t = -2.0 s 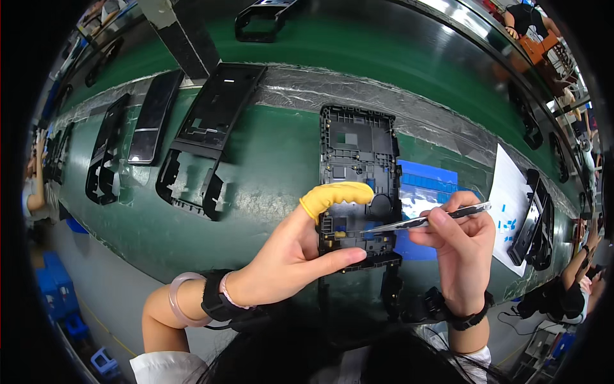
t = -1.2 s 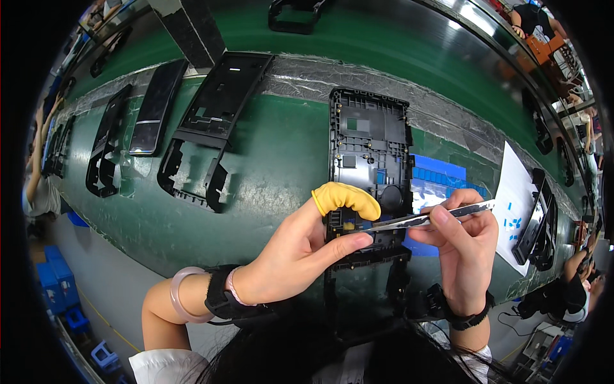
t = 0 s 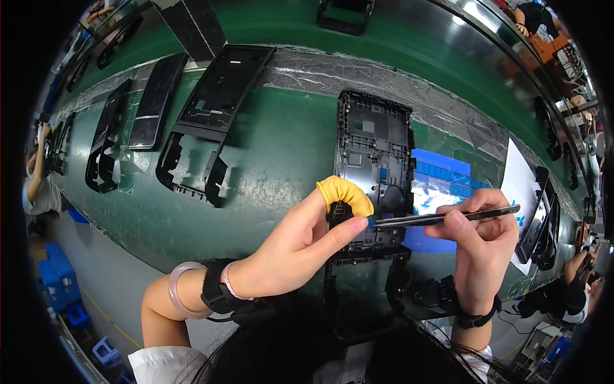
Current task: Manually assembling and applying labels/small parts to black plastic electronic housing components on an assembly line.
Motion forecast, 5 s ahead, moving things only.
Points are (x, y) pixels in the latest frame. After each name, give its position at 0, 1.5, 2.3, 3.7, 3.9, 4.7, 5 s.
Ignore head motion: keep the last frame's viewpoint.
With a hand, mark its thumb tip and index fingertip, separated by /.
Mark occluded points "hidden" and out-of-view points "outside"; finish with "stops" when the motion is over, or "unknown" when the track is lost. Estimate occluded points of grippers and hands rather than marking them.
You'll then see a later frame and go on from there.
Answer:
black plastic housing: (373, 209) (395, 216) (397, 214) (400, 194) (392, 194) (369, 203) (379, 199)
black plastic housing: (345, 12) (345, 12) (345, 12) (464, 46) (464, 45) (516, 184) (504, 170)
small blue label: (371, 223) (359, 241) (360, 237) hidden hidden (328, 206) (341, 221)
left hand: (363, 221)/(365, 211) (354, 262)/(366, 159) (356, 256)/(375, 164) (354, 239)/(370, 163) (350, 240)/(361, 157) (335, 218)/(322, 132) (345, 248)/(331, 137)
right hand: (452, 215)/(467, 200) (445, 212)/(464, 203) (444, 212)/(462, 203) (463, 51)/(500, 52) (454, 48)/(493, 55) (511, 218)/(551, 199) (533, 227)/(549, 211)

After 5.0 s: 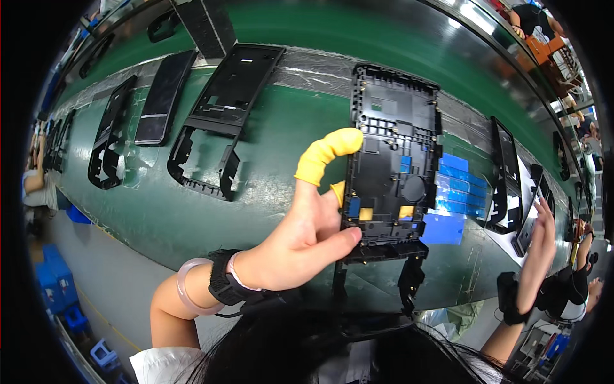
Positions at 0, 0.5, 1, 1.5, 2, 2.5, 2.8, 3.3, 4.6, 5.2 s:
black plastic housing: (389, 187) (391, 187) (393, 184) (393, 183) (390, 185) (392, 187) (387, 183) (393, 180) (409, 197) (334, 149)
metal tweezers: hidden (466, 233) (443, 228) (441, 228) (438, 230) (443, 225) (438, 222) (451, 214) (447, 196) (462, 286)
small blue label: (353, 207) (355, 219) (360, 229) (361, 229) (362, 234) (365, 228) (359, 225) (353, 218) (376, 232) (372, 220)
left hand: (356, 234)/(345, 130) (354, 242)/(332, 126) (355, 250)/(319, 133) (353, 250)/(323, 133) (355, 248)/(322, 131) (359, 250)/(317, 136) (359, 241)/(325, 127) (356, 223)/(313, 117) (366, 222)/(392, 167) (353, 236)/(346, 186)
right hand: (531, 223)/(546, 208) (504, 234)/(495, 226) (462, 221)/(477, 217) (464, 218)/(476, 209) (470, 214)/(475, 205) (470, 213)/(476, 200) (469, 210)/(466, 192) (492, 228)/(487, 206) (479, 196)/(466, 175) (438, 312)/(487, 298)

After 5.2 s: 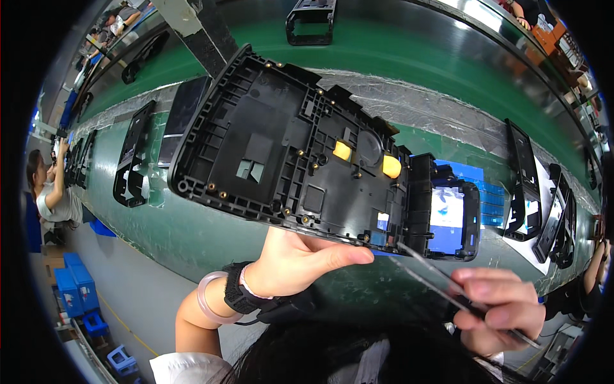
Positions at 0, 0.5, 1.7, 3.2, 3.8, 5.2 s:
black plastic housing: (341, 173) (341, 177) (362, 188) (408, 201) (418, 199) (390, 170)
metal tweezers: (465, 300) (449, 303) (469, 282) hidden hidden hidden
small blue label: (380, 238) (381, 244) (394, 243) hidden hidden hidden
left hand: (362, 255)/(355, 207) (362, 259)/(364, 228) (362, 272)/(365, 200) (366, 240)/(386, 175) (366, 247)/(389, 172) (375, 142)/(386, 112)
right hand: (443, 325)/(490, 311) (427, 317)/(461, 318) (469, 301)/(501, 279) (524, 325)/(524, 326) (499, 322)/(500, 323) (482, 321)/(482, 323)

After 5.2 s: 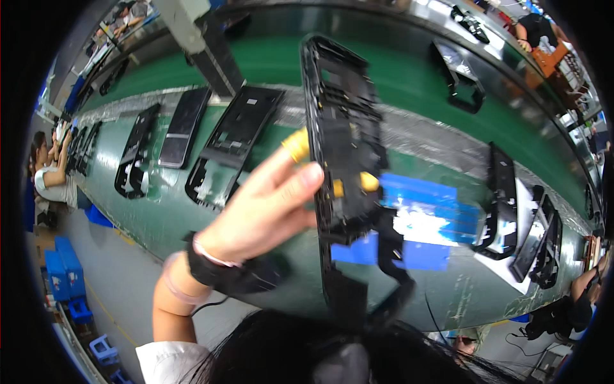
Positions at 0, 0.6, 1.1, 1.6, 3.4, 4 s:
black plastic housing: (350, 182) (424, 64) (462, 86) stops
black plastic housing: (458, 77) (458, 77) (459, 67) (479, 53) (357, 206) (420, 230)
metal tweezers: hidden hidden (467, 352) (503, 333) (470, 238) (456, 262)
small blue label: hidden hidden hidden hidden (420, 250) (387, 273)
left hand: (320, 159)/(346, 132) (405, 41)/(388, 30) (469, 86)/(462, 63) (481, 36)/(480, 45) (334, 243)/(349, 194) (373, 300)/(396, 218)
right hand: (462, 338)/(463, 339) (439, 348)/(442, 350) (464, 348)/(466, 349) (498, 327)/(503, 325) (476, 229)/(493, 221) (469, 243)/(493, 227)

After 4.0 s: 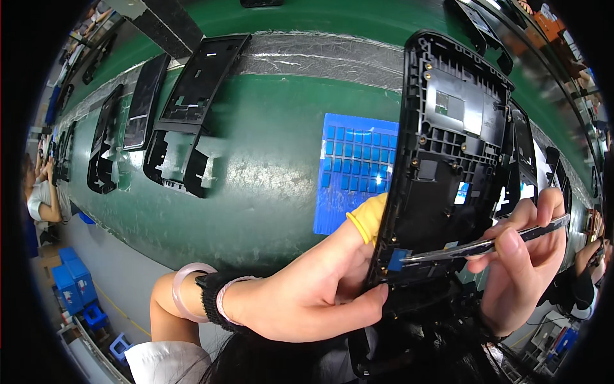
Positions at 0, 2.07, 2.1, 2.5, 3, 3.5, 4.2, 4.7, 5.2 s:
black plastic housing: (441, 202) (442, 216) (442, 216) (440, 219) (429, 203) (354, 176) (346, 180) (305, 110) outside
metal tweezers: (486, 246) (486, 224) (486, 225) (484, 232) (511, 210) (462, 329) (492, 285) (546, 275) (497, 333)
small blue label: (398, 259) (387, 260) (388, 260) (383, 256) (387, 255) (397, 267) (410, 254) (519, 230) hidden
left hand: (381, 298)/(409, 185) (376, 263)/(378, 235) (379, 264)/(374, 239) (375, 260)/(371, 235) (376, 260)/(395, 165) (371, 289)/(384, 240) (337, 290)/(344, 238) (358, 220)/(325, 111) outside
right hand: (507, 223)/(530, 202) (500, 229)/(533, 187) (499, 230)/(533, 189) (492, 245)/(531, 203) (531, 229)/(545, 188) (446, 359)/(493, 356) (509, 298)/(530, 279) (554, 279)/(562, 273) (497, 324)/(498, 324)

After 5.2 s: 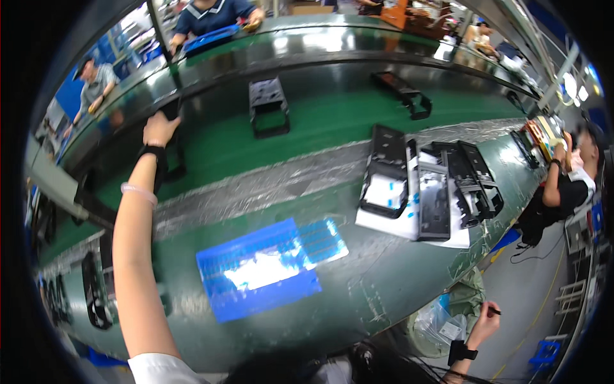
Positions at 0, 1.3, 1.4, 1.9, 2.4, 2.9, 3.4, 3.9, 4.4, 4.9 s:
black plastic housing: (171, 136) (187, 158) stops
black plastic housing: (269, 106) (184, 181) (183, 218) (205, 270) (215, 278) (220, 276) (228, 279) (226, 282) stops
metal tweezers: (492, 310) (477, 290) (440, 282) (313, 246) (315, 244) (271, 273) (244, 298) (244, 301) (242, 300) (237, 302)
small blue label: hidden hidden hidden hidden (284, 267) (239, 299) (216, 318) stops
left hand: (179, 119)/(163, 118) (139, 190)/(193, 171) (149, 226)/(184, 212) (185, 293)/(192, 262) (195, 304)/(202, 270) (205, 314)/(198, 269) (218, 333)/(202, 277) (218, 338)/(204, 283) (217, 338)/(203, 282) (210, 326)/(200, 275)
right hand: (486, 304)/(489, 303) (470, 287)/(479, 283) (435, 283)/(450, 274) (307, 245)/(324, 230) (312, 242)/(326, 227) (265, 263)/(287, 241) (236, 287)/(253, 264) (233, 288)/(255, 269) (233, 290)/(252, 269) (227, 298)/(247, 278)

